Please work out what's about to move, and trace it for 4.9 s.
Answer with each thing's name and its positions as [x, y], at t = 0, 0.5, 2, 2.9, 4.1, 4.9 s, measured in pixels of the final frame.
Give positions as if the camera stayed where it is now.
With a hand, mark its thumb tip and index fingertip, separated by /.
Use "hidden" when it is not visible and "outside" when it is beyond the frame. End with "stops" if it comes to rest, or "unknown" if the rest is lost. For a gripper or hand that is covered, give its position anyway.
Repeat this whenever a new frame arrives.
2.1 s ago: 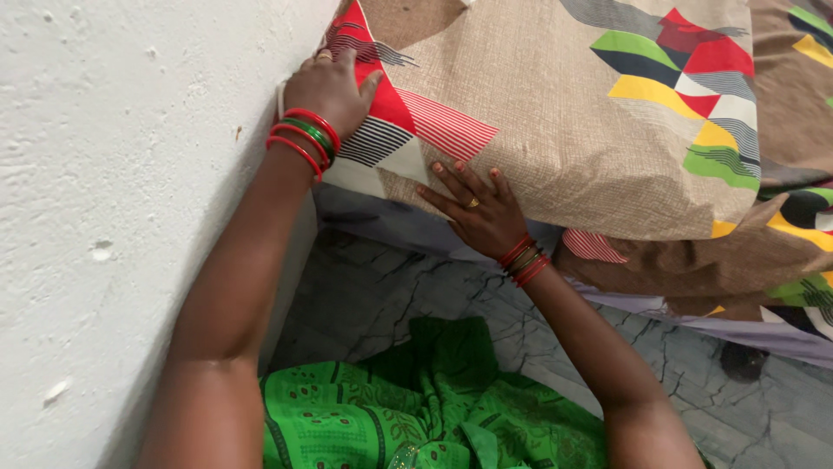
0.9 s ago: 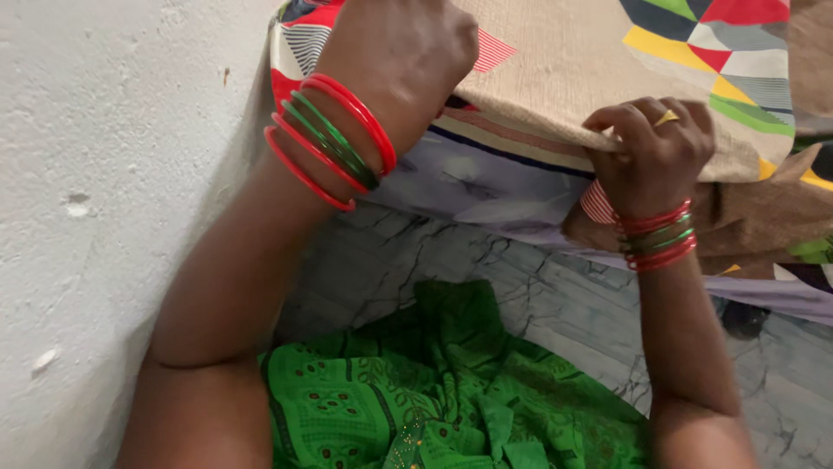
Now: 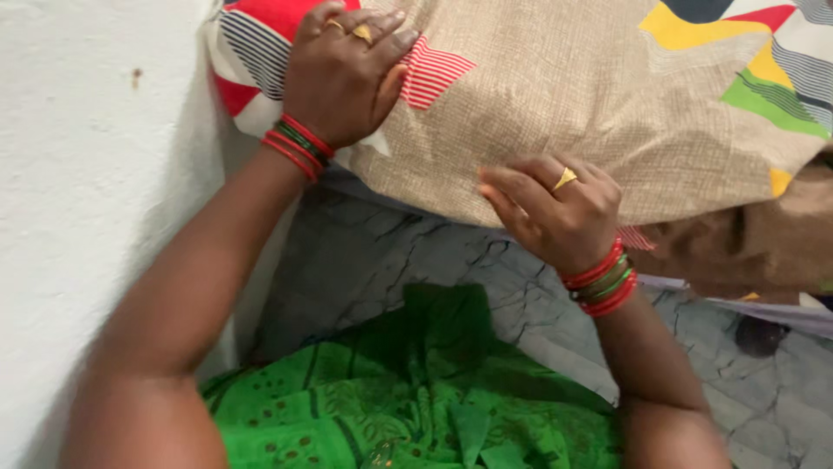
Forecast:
beige and brown bedsheet with colorful geometric pattern: [631, 85] [610, 95] [639, 130] [613, 98] [615, 100] [616, 87]
left hand: [402, 65]/[405, 33] [367, 85]/[375, 52] [373, 31]/outside [280, 6]/[278, 3] [466, 129]/[475, 79] [485, 185]/[490, 178]
right hand: [482, 191]/[496, 166] [433, 173]/[454, 89] [448, 142]/[467, 79] [466, 185]/[463, 115] [608, 198]/[579, 197] [745, 223]/[719, 216]

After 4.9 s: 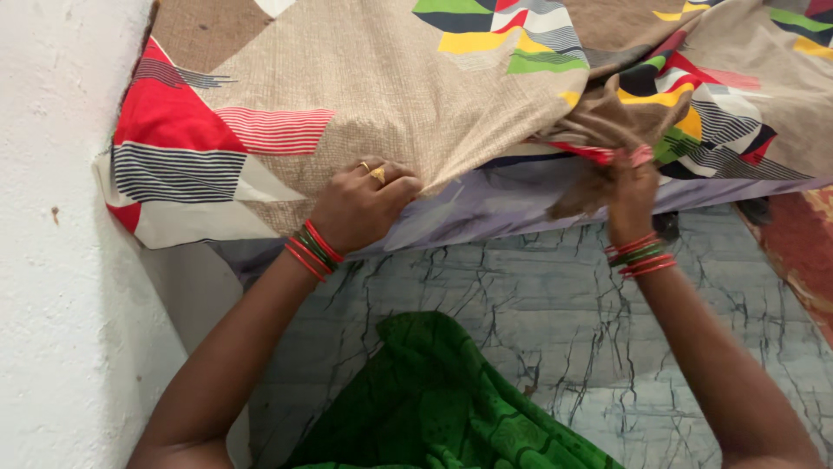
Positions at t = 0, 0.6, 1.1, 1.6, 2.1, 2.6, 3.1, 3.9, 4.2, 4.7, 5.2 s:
beige and brown bedsheet with colorful geometric pattern: [482, 78] [478, 90] [473, 87] [468, 105] [474, 107] [466, 106] [477, 108] [467, 102] [459, 101] [452, 101] [454, 93]
left hand: [411, 193]/[413, 186] [397, 183]/[401, 174] [386, 171]/[384, 163] [401, 224]/[396, 211] [373, 213]/[355, 173] [334, 189]/[356, 176] [275, 132]/[241, 140] [117, 116]/[105, 86] [62, 86]/[74, 105] [139, 159]/[128, 164] [136, 163]/[121, 124]
right hand: [621, 146]/[604, 148] [586, 207]/[578, 234] [635, 83]/[597, 93] [585, 209]/[573, 230] [445, 227]/[449, 179] [478, 203]/[455, 200] [475, 206]/[458, 198] [369, 207]/[347, 141] [384, 179]/[346, 158] [362, 179]/[333, 162] [385, 146]/[359, 93]

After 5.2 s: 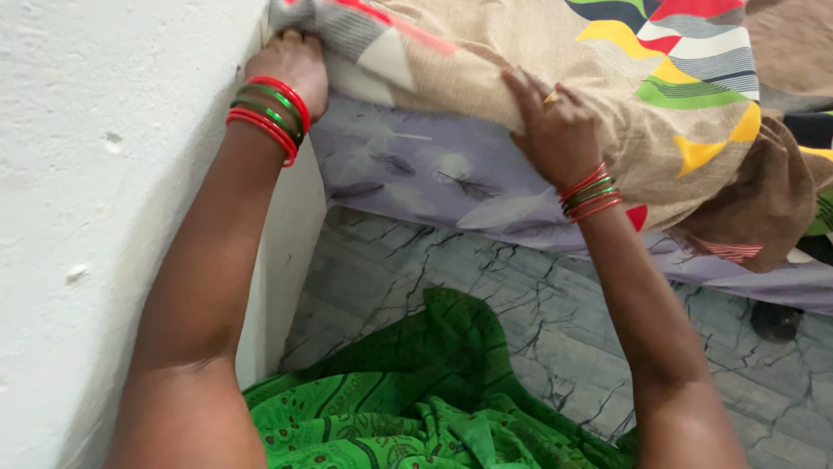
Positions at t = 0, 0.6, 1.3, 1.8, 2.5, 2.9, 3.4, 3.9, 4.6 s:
beige and brown bedsheet with colorful geometric pattern: [599, 94] [591, 98] [593, 98] [597, 97] [592, 88] [591, 77] [613, 90] [609, 83] [619, 84]
left hand: [307, 82]/[307, 48] [330, 70]/[330, 71] [341, 65]/[332, 61] [472, 98]/[480, 61] [466, 90]/[457, 74] [393, 27]/outside [443, 15]/outside [488, 129]/[491, 86] [470, 100]/[476, 86]
right hand: [512, 128]/[510, 68] [503, 149]/[475, 120] [497, 152]/[462, 130] [489, 162]/[461, 135] [470, 138]/[486, 78] [475, 137]/[492, 76] [494, 148]/[517, 103] [476, 164]/[492, 117] [746, 154]/[753, 147]

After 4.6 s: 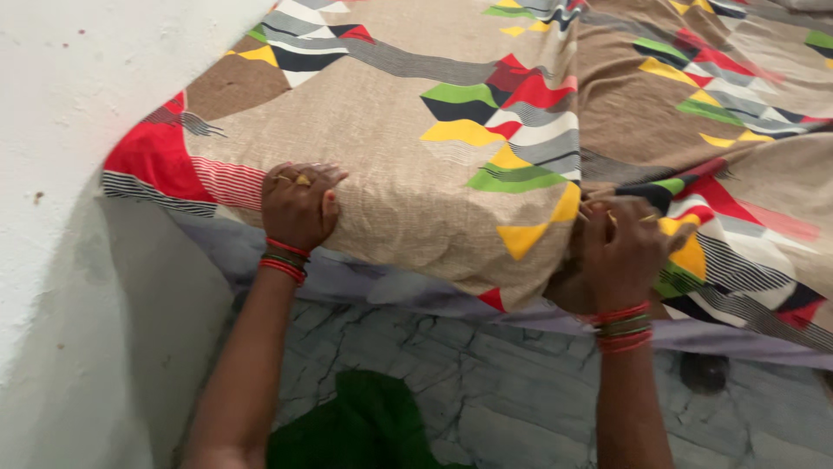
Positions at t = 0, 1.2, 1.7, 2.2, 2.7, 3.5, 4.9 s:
beige and brown bedsheet with colorful geometric pattern: [469, 163] [453, 161] [444, 165] [457, 165] [469, 148] [471, 170] [477, 174]
left hand: [332, 190]/[341, 174] [415, 226]/[419, 180] [413, 237]/[414, 183] [414, 266]/[404, 253] [388, 232]/[393, 201] [370, 235]/[374, 228] [311, 186]/[316, 164]
right hand: [598, 216]/[605, 208] [729, 218]/[741, 189] [552, 224]/[566, 223] [525, 256]/[486, 277] [561, 212]/[550, 192] [432, 296]/[435, 241] [445, 240]/[433, 213]

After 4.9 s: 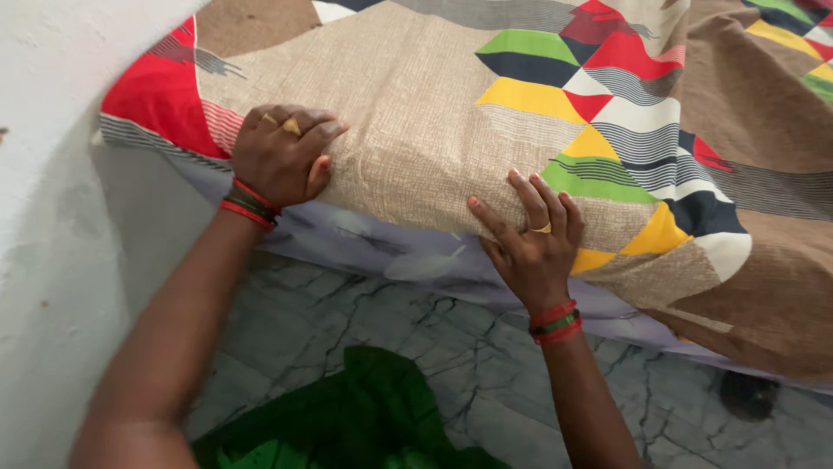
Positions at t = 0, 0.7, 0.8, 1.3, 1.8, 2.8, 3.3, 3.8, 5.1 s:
beige and brown bedsheet with colorful geometric pattern: [534, 163] [527, 152] [522, 154] [500, 140] [535, 125] [530, 129] [536, 129] [543, 135] [556, 123]
left hand: [334, 148]/[343, 121] [352, 171]/[348, 121] [356, 196]/[343, 125] [215, 111]/[179, 78] [218, 111]/[245, 135] [199, 152]/[235, 164] [202, 147]/[237, 173] [276, 158]/[295, 166] [351, 180]/[355, 201]
right hand: [479, 232]/[472, 200] [395, 215]/[413, 144] [392, 214]/[408, 146] [392, 199]/[405, 143] [429, 198]/[445, 140] [338, 168]/[293, 150] [325, 179]/[282, 159] [311, 197]/[294, 170] [468, 206]/[457, 212]

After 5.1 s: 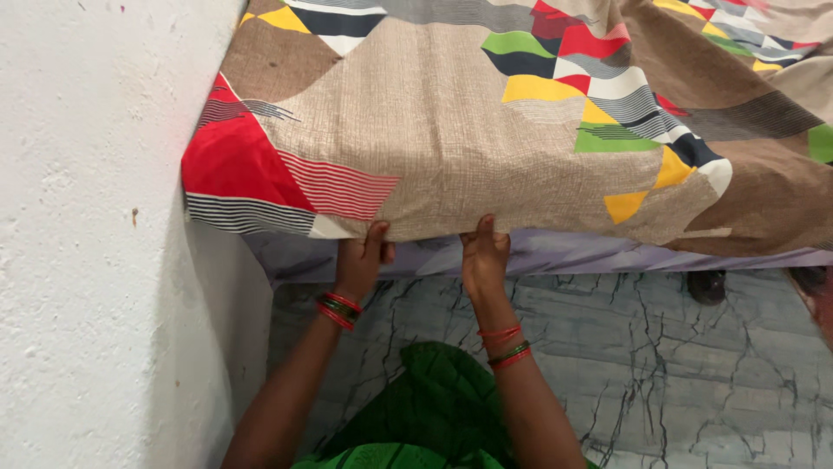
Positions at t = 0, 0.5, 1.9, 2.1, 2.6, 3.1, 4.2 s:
left hand: [383, 217]/[388, 235] [378, 227]/[390, 234] [361, 259]/[351, 244] [343, 236]/[363, 175] [308, 190]/[335, 170] [296, 231]/[261, 190] [304, 170]/[319, 148]
right hand: [488, 214]/[479, 221] [438, 246]/[434, 242] [414, 183]/[385, 171] [414, 189]/[387, 170] [384, 220]/[389, 166] [358, 179]/[325, 139] [362, 217]/[341, 165]

